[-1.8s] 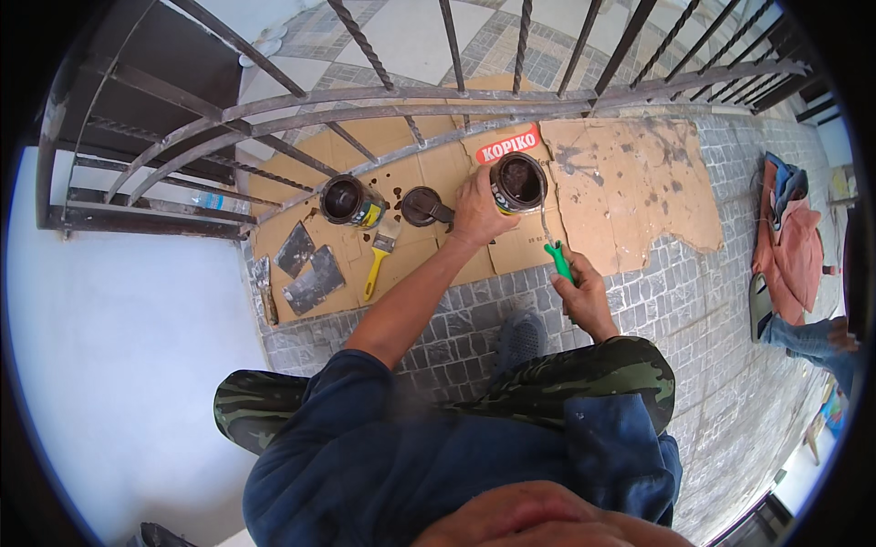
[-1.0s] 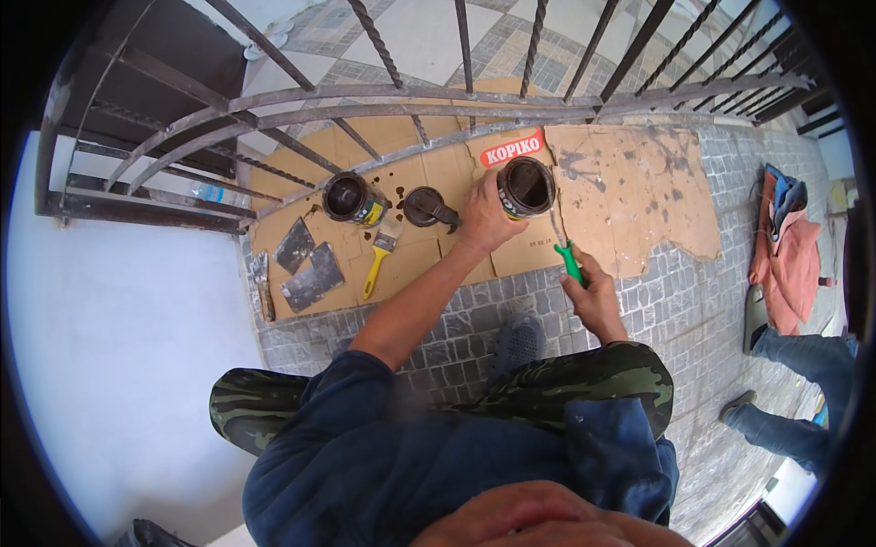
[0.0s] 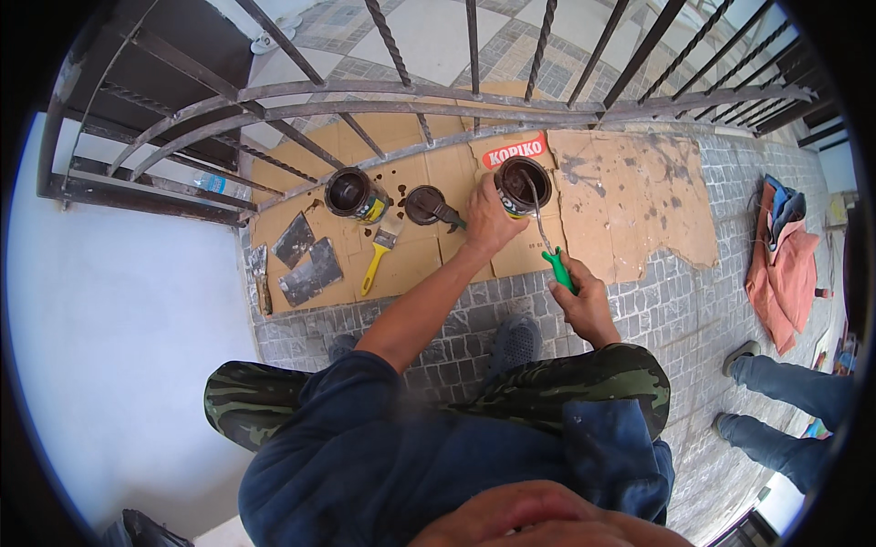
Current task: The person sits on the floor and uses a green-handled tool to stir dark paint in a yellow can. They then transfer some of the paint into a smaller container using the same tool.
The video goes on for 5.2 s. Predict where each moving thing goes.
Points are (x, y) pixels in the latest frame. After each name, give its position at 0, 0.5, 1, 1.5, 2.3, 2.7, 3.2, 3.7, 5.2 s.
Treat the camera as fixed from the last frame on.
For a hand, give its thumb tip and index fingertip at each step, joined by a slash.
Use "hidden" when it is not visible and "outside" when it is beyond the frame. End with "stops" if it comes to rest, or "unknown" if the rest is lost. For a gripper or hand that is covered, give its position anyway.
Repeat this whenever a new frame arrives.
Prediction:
green-handled paint roller: (553, 258) (564, 252) (568, 259) (592, 255) (564, 264) (584, 261) (580, 255) (593, 259) (589, 260)
right hand: (555, 285)/(562, 254) (563, 279)/(571, 249) (566, 287)/(571, 257) (590, 286)/(597, 253) (562, 294)/(569, 264) (580, 290)/(589, 258) (579, 284)/(584, 254) (590, 288)/(596, 259) (584, 283)/(590, 261)

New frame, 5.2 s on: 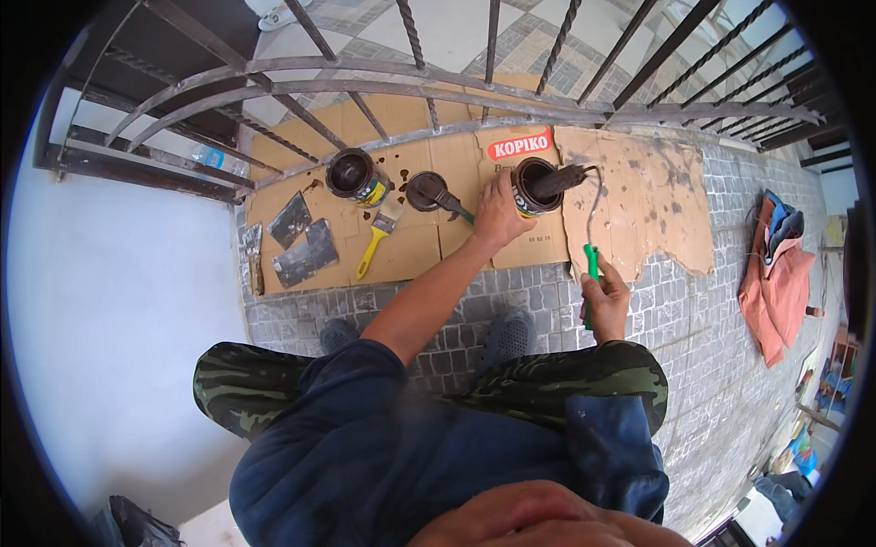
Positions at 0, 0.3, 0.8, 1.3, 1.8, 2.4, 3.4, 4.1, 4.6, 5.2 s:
green-handled paint roller: (590, 253) (597, 243) (579, 247) (572, 242) (569, 244) (575, 251) (584, 262) (577, 250) (582, 253) (599, 251)
right hand: (584, 276)/(591, 255) (589, 270)/(599, 245) (577, 273)/(581, 247) (573, 270)/(575, 246) (572, 274)/(574, 245) (573, 275)/(576, 254) (580, 280)/(595, 254) (581, 278)/(577, 257) (573, 281)/(578, 258) (594, 283)/(602, 252)

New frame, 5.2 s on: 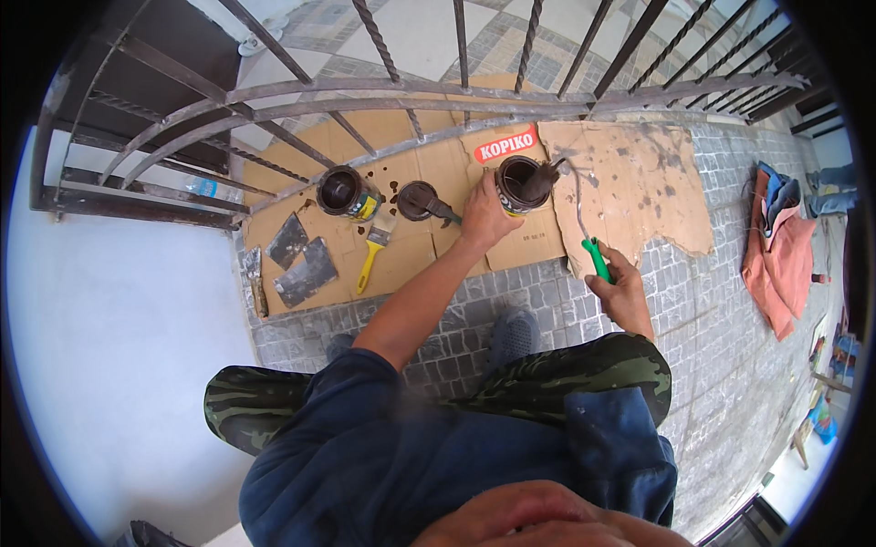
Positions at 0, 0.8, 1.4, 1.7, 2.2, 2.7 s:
green-handled paint roller: (591, 248) (566, 259) (563, 259) stops
right hand: (590, 279)/(595, 248) (583, 271)/(558, 261) (580, 269)/(555, 261) (578, 271)/(554, 262) stops

